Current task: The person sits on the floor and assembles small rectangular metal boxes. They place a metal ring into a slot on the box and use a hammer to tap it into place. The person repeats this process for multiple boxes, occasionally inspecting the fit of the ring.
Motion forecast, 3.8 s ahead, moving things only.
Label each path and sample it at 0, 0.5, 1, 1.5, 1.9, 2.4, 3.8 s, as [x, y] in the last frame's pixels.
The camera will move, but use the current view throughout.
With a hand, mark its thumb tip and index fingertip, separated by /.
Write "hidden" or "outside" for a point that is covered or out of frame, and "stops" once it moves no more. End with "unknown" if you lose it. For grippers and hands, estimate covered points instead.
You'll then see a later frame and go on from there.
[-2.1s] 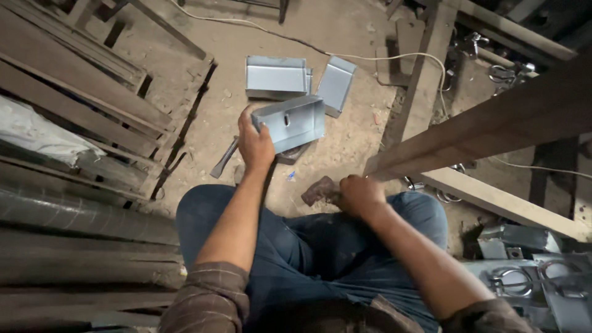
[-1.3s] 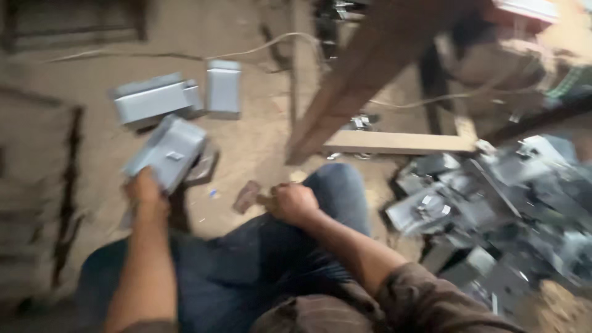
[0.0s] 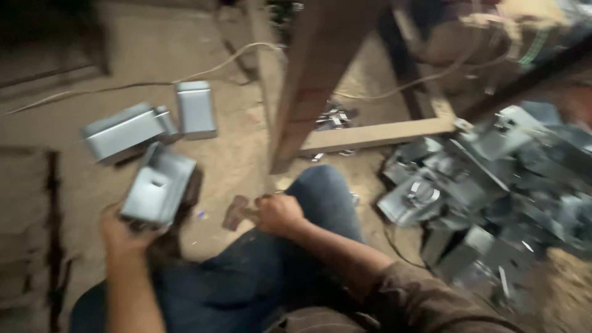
slotted open metal box: [158, 186] [162, 181] [165, 180] [166, 180] [168, 181] stops
left hand: [128, 210]/[139, 196] [123, 196]/[148, 188] [134, 193]/[160, 185] [135, 192]/[160, 189] stops

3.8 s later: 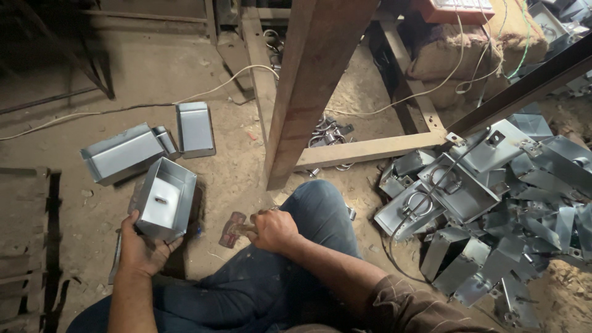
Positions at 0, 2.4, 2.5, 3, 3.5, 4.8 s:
slotted open metal box: [166, 199] hidden hidden hidden hidden [144, 204]
right hand: [249, 236]/[256, 225] [246, 240]/[245, 226] [245, 241]/[245, 226] [246, 240]/[249, 227] [247, 239]/[255, 228] outside

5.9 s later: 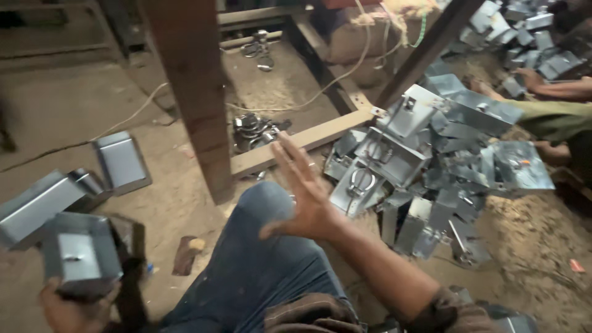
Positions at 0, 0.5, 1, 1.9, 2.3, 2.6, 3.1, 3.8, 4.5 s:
slotted open metal box: [81, 253] [73, 250] [66, 247] [86, 231] [105, 227] [107, 223] [104, 226] [102, 225] [100, 222]
wooden-handled hammer: [189, 253] [189, 253] [189, 253] [189, 253] [191, 250] [179, 229] [109, 202] [100, 214] [130, 210]
left hand: [51, 280]/[71, 263] [67, 274]/[61, 265] [80, 265]/[38, 274] [122, 261]/[71, 243] [127, 263]/[80, 239] [131, 248]/[66, 246] [130, 248]/[66, 244] [122, 250]/[64, 239] [128, 249]/[64, 241]
right hand: [262, 239]/[279, 144] [255, 250]/[259, 180] [257, 248]/[272, 174] [201, 290]/[179, 253] [206, 253]/[205, 250] [186, 232]/[201, 226] [116, 215]/[133, 204] [98, 214]/[123, 216] [133, 219]/[154, 215]

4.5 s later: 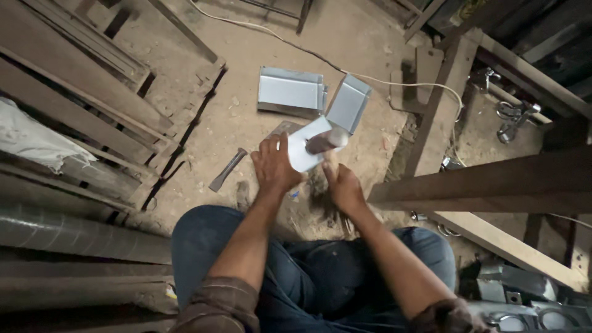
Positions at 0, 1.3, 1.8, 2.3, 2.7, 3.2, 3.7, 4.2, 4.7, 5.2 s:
slotted open metal box: [310, 144] [309, 152] [312, 148] [305, 142] [302, 157] [306, 207] [356, 234] [369, 211] [362, 214] [355, 209]
wooden-handled hammer: [328, 154] [335, 157] [326, 159] [344, 214] [351, 208] [346, 234] [340, 237] [333, 239] stops
left hand: [302, 178]/[283, 133] [306, 183]/[284, 136] [303, 179]/[284, 134] [295, 173]/[276, 135] [299, 191]/[297, 169] [268, 230]/[283, 225] [312, 243]/[336, 249] [304, 221]/[342, 228] [321, 232]/[328, 220] [314, 225]/[321, 217]
right hand: [325, 163]/[335, 172] [330, 164]/[345, 163] [322, 172]/[332, 181] [330, 226]/[332, 229] [345, 216]/[343, 208] [352, 247]/[356, 244] [398, 253]/[369, 230] [386, 234]/[369, 227] [374, 237]/[359, 229] [366, 234]/[355, 226]

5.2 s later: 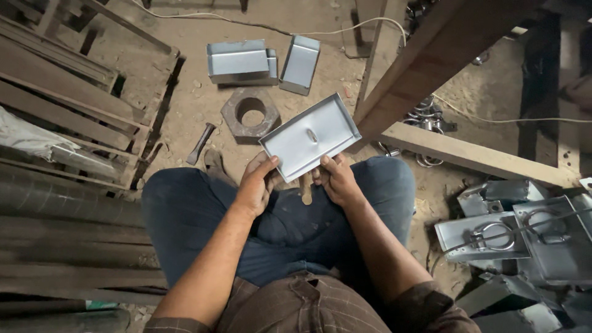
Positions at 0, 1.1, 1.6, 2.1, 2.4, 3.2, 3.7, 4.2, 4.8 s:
slotted open metal box: [310, 137] [277, 136] [271, 145] [270, 146] [269, 144] [268, 142] [272, 139] [265, 136] [267, 140]
shiny metal ring with latch tab: hidden [421, 204] [417, 207] [445, 187] [457, 191] [402, 182] [363, 186] [373, 206] [395, 200]
left hand: [273, 158]/[281, 152] [253, 156]/[257, 151] [250, 162]/[250, 157] [253, 159]/[256, 157] [249, 159]/[253, 157] [247, 159]/[247, 156] [250, 157]/[252, 150] [245, 156]/[247, 150] [243, 146]/[247, 141]
right hand: [324, 157]/[317, 155] [414, 209]/[418, 205] [416, 208]/[420, 211] [449, 182]/[441, 191] [455, 196]/[449, 193] [389, 186]/[375, 177] [354, 195]/[362, 189] [368, 195]/[378, 182] [390, 185]/[389, 178]

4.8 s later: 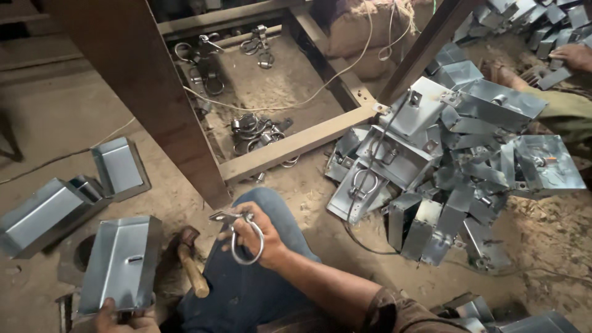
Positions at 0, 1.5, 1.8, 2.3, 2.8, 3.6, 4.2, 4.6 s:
slotted open metal box: [121, 265] [118, 263] [116, 266] [119, 255] [115, 255] [107, 244] [74, 255] [45, 239]
shiny metal ring with latch tab: [241, 236] [243, 234] [244, 235] [241, 225] [237, 221] [233, 222] [175, 227] [94, 228]
left hand: [94, 295]/[100, 283] [105, 302]/[109, 291] [105, 302]/[112, 291] [110, 297]/[118, 287] [114, 287]/[115, 282] [103, 268]/[92, 284] [23, 266]/[27, 270] [21, 247]/[60, 244]
right hand: [236, 223]/[234, 216] [228, 222]/[233, 220] [228, 222]/[231, 220] [225, 215]/[228, 219] [220, 214]/[224, 220] [221, 214]/[224, 218] [165, 222]/[169, 220] [92, 225]/[102, 212]

